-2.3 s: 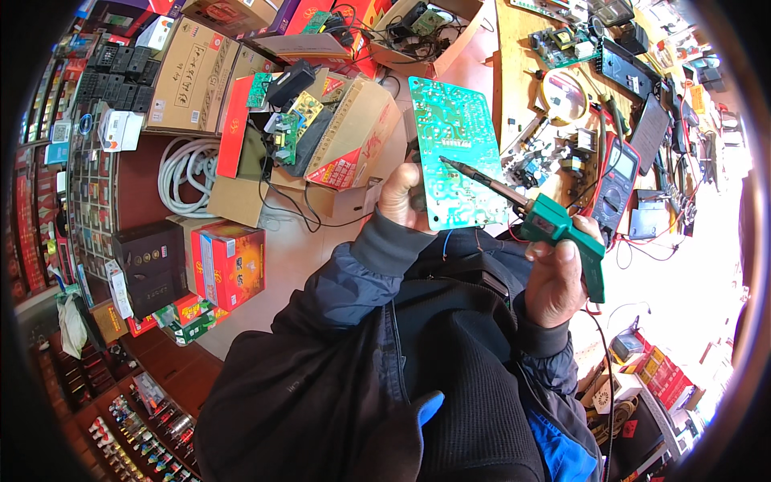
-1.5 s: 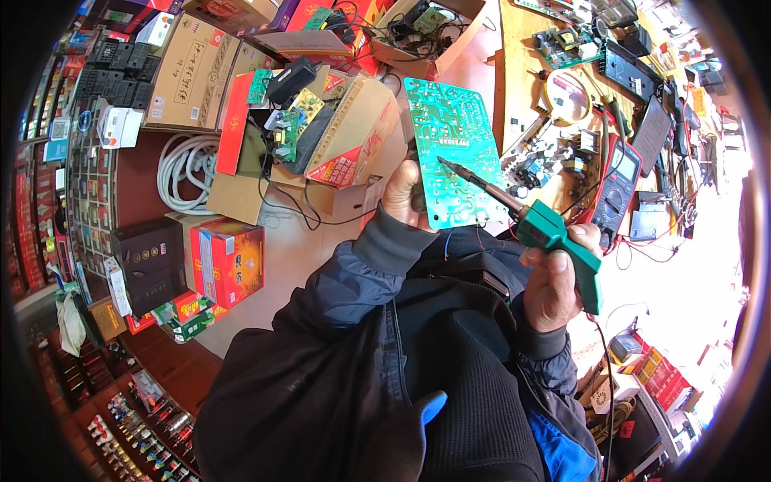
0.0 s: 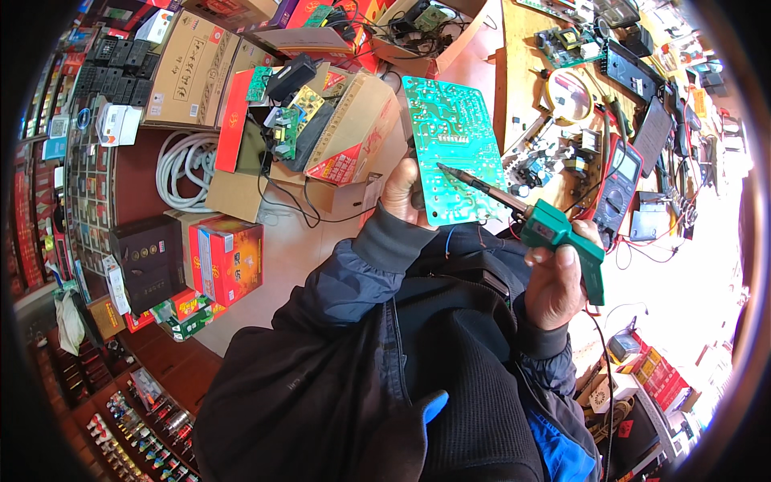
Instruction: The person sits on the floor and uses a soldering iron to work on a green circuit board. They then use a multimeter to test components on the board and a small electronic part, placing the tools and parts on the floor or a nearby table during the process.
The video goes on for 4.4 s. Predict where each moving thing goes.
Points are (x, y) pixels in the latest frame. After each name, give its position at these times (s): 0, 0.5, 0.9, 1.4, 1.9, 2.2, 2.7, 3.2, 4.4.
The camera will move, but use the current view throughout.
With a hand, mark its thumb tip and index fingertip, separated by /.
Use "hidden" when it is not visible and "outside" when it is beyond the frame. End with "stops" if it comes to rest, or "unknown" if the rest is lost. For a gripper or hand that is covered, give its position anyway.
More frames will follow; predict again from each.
green circuit board: (452, 149) (455, 149) (454, 149) (454, 150) (459, 152) (459, 152) (461, 152) (464, 150) (524, 118)
green soldering iron: (546, 225) (549, 226) (548, 225) (547, 227) (549, 222) (550, 222) (553, 224) (568, 222) (659, 251)
left hand: (407, 167)/(446, 123) (411, 165)/(446, 123) (409, 165)/(447, 124) (410, 165)/(445, 125) (417, 166)/(452, 133) (413, 167)/(450, 136) (414, 169)/(456, 138) (426, 164)/(460, 137) (515, 111)/(513, 106)
right hand: (567, 251)/(572, 221) (568, 252)/(576, 220) (569, 252)/(574, 221) (568, 253)/(581, 219) (568, 248)/(576, 217) (571, 248)/(577, 219) (576, 247)/(583, 216) (591, 248)/(598, 216) (669, 282)/(672, 257)

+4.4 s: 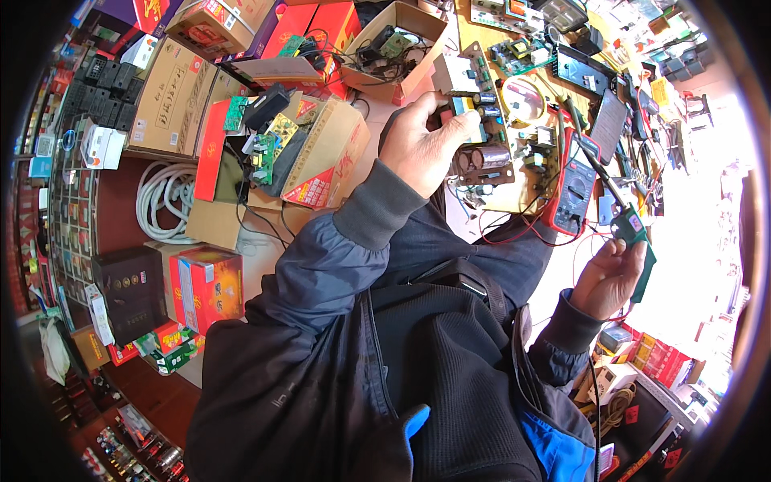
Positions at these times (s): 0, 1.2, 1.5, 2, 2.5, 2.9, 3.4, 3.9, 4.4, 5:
green circuit board: (479, 120) (495, 83) (490, 76) (472, 76) (480, 69) (525, 15) (506, 41) (423, 75) (439, 97) (447, 102)
green soldering iron: (628, 225) (663, 215) (661, 208) (647, 170) (605, 114) (622, 85) (604, 93) (669, 186) (650, 177) (635, 168)
left hand: (470, 114)/(469, 111) (491, 79)/(481, 74) (491, 77)/(468, 63) (473, 60)/(464, 63) (483, 68)/(473, 57) (530, 30)/(501, 5) (489, 32)/(484, 32) (424, 75)/(406, 66) (450, 91)/(437, 73) (458, 99)/(441, 75)
right hand: (643, 251)/(642, 229) (676, 248)/(677, 222) (672, 243)/(674, 216) (659, 213)/(661, 179) (604, 170)/(616, 131) (563, 134)/(610, 100) (558, 120)/(600, 99) (662, 238)/(670, 212) (651, 231)/(653, 204) (638, 222)/(641, 193)

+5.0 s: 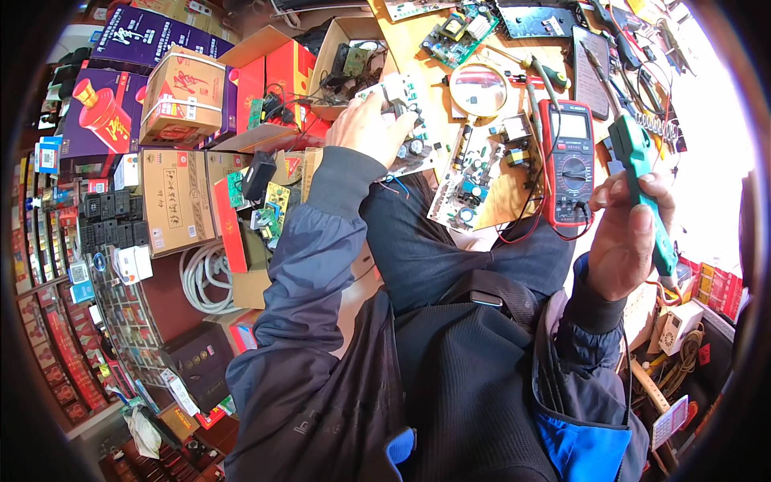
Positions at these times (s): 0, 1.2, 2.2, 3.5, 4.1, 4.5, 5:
green soldering iron: (629, 141) (640, 163) (650, 181) (711, 188) (686, 152) stops
left hand: (411, 119)/(386, 98) (404, 156)/(411, 115) (402, 161)/(395, 108) (349, 168)/(330, 127) (346, 171)/(327, 132) (348, 171)/(328, 134) (357, 175)/(336, 139)
right hand: (644, 219)/(645, 170) (649, 247)/(653, 193) (648, 252)/(649, 214) (739, 228)/(723, 216) (713, 171)/(689, 167) (712, 184)/(693, 173) (661, 157)/(656, 156)

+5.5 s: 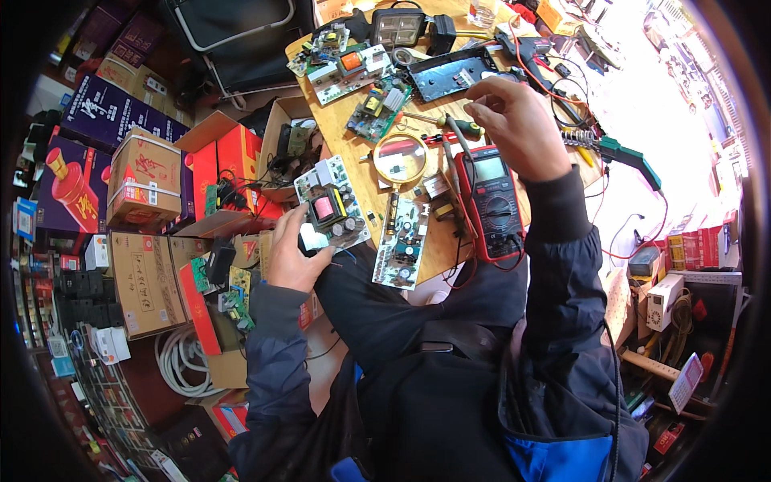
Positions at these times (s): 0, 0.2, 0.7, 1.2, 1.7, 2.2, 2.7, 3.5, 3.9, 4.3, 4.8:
green circuit board: (331, 205) (331, 204) (332, 205) (331, 203) (329, 208) (333, 241) (339, 248) (336, 252) stops
green and yellow screwdriver: (455, 125) (455, 125) (453, 123) (462, 118) (498, 88) (414, 239) (395, 234) (409, 247) (401, 258) (398, 260) (419, 252)
left hand: (327, 249)/(305, 206) (332, 243)/(310, 202) (350, 237)/(319, 191) (344, 232)/(319, 191) (335, 238)/(312, 195) (327, 276)/(319, 221) (334, 280)/(326, 226) (333, 282)/(321, 234) (344, 288)/(319, 240) stops
right hand: (470, 105)/(475, 102) (456, 104)/(453, 106) (455, 97)/(454, 101) (474, 117)/(480, 111) (506, 92)/(508, 74) (425, 248)/(428, 225) (400, 240)/(399, 221) (419, 259)/(422, 236) (404, 268)/(409, 247) (405, 273)/(404, 250) (427, 268)/(432, 239)

